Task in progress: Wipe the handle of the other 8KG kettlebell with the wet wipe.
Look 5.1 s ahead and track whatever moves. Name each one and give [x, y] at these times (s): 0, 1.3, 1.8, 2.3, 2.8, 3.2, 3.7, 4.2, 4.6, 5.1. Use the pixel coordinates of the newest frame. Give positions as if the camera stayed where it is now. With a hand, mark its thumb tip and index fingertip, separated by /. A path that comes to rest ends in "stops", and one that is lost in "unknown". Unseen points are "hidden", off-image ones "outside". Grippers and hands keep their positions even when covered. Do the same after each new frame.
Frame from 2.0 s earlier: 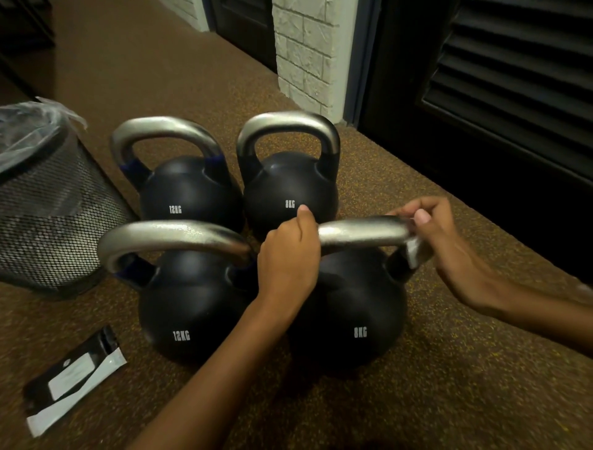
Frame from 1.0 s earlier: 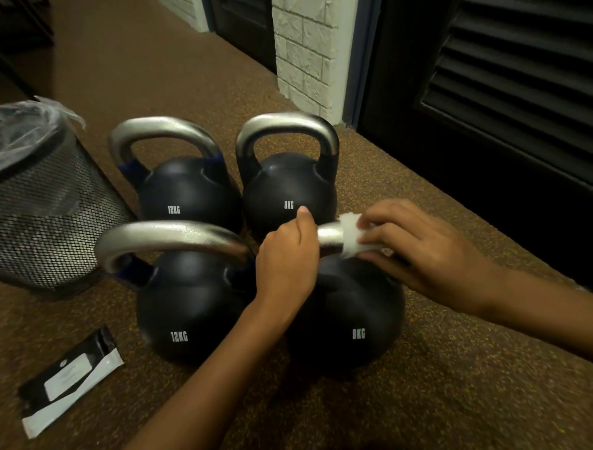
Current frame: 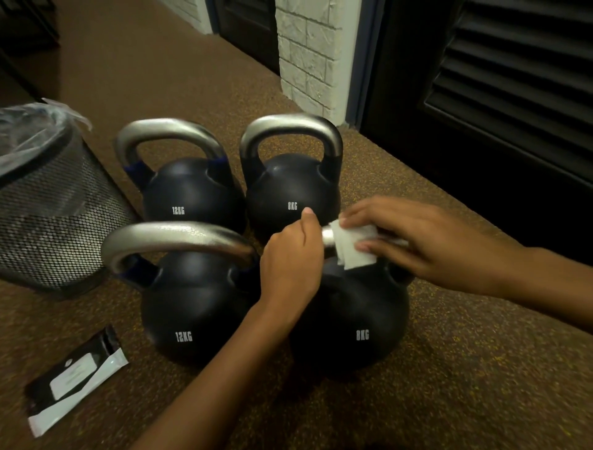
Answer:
white wet wipe: [353, 244] [367, 235] [336, 239] [386, 237] [407, 234] [414, 236] [414, 236] [413, 235] [420, 237] [425, 245]
left hand: [307, 205]/[319, 247] [307, 204]/[321, 233] [307, 205]/[322, 239] [309, 204]/[321, 232] [312, 200]/[322, 237] [343, 208]/[340, 237] stops
right hand: [361, 240]/[339, 221] [366, 222]/[354, 223] [335, 229]/[338, 226] [389, 242]/[376, 207] [396, 251]/[406, 220] [400, 254]/[412, 222] [395, 254]/[410, 224] [394, 251]/[415, 221] [390, 251]/[423, 225] [391, 256]/[423, 231]

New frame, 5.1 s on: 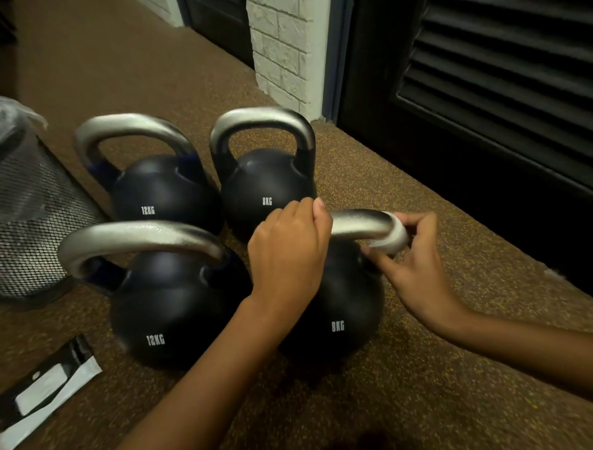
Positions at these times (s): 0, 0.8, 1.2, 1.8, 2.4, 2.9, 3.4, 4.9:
white wet wipe: [395, 235] [380, 235] [372, 233] [351, 226] [351, 225] [349, 230] [353, 221] [383, 225]
left hand: [314, 201]/[311, 229] [314, 199]/[313, 228] [312, 198]/[312, 227] [315, 198]/[314, 229] [312, 197]/[313, 226] [315, 192]/[314, 192] [312, 186]/[315, 186] [318, 189]/[320, 194]
right hand: [362, 247]/[392, 221] [361, 194]/[355, 237] [345, 189]/[353, 228] [354, 204]/[340, 217] [350, 209]/[340, 215] [350, 227]/[335, 203] [352, 207]/[340, 219] [370, 238]/[383, 212]

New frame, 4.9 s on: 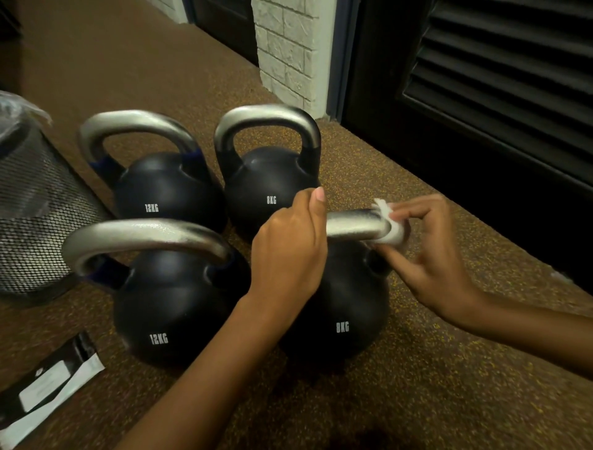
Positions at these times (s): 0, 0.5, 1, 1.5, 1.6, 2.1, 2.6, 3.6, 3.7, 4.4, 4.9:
white wet wipe: [390, 225] [361, 232] [358, 232] [388, 230] [390, 231] [351, 231] [375, 225] [401, 231] [402, 233] [332, 242] [335, 245]
left hand: [325, 188]/[327, 193] [315, 189]/[316, 180] [313, 191]/[309, 164] [312, 191]/[310, 169] [313, 192]/[311, 170] [312, 193]/[313, 177] [317, 190]/[319, 204] [320, 191]/[322, 208] [320, 191]/[322, 206] [292, 180]/[292, 162] [304, 184]/[307, 198]
right hand: [377, 238]/[390, 212] [368, 219]/[341, 198] [342, 185]/[340, 217] [371, 202]/[364, 227] [377, 206]/[370, 227] [357, 223]/[336, 199] [378, 206]/[357, 210] [374, 241]/[408, 219] [377, 241]/[413, 222] [331, 223]/[308, 203] [308, 200]/[328, 229]

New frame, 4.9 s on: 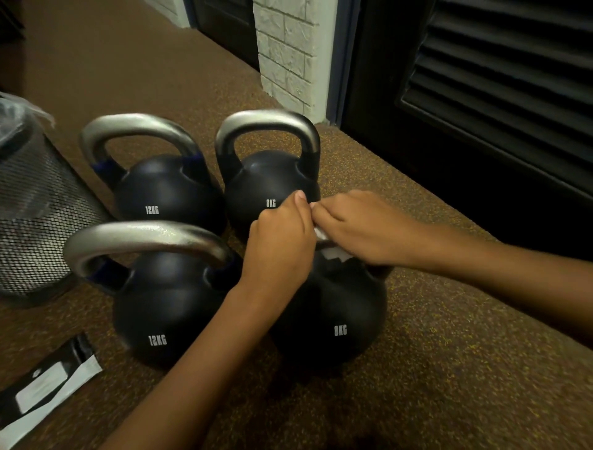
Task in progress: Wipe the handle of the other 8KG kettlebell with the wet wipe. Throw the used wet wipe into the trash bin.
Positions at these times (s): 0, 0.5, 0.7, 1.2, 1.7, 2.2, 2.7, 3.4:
white wet wipe: [334, 249] [375, 238] [346, 243] [367, 237] [340, 231] [337, 223] [274, 165] outside
left hand: [303, 188]/[306, 201] [305, 192]/[304, 203] [313, 185]/[310, 208] [307, 188]/[308, 208] [318, 181]/[322, 218] [329, 210]/[329, 197] [249, 146]/[255, 139] outside
right hand: [307, 204]/[327, 233] [358, 196]/[364, 231] [328, 203]/[340, 232] [365, 199]/[354, 227] [342, 247]/[320, 203] [336, 236]/[328, 195] [288, 166]/[276, 163] outside

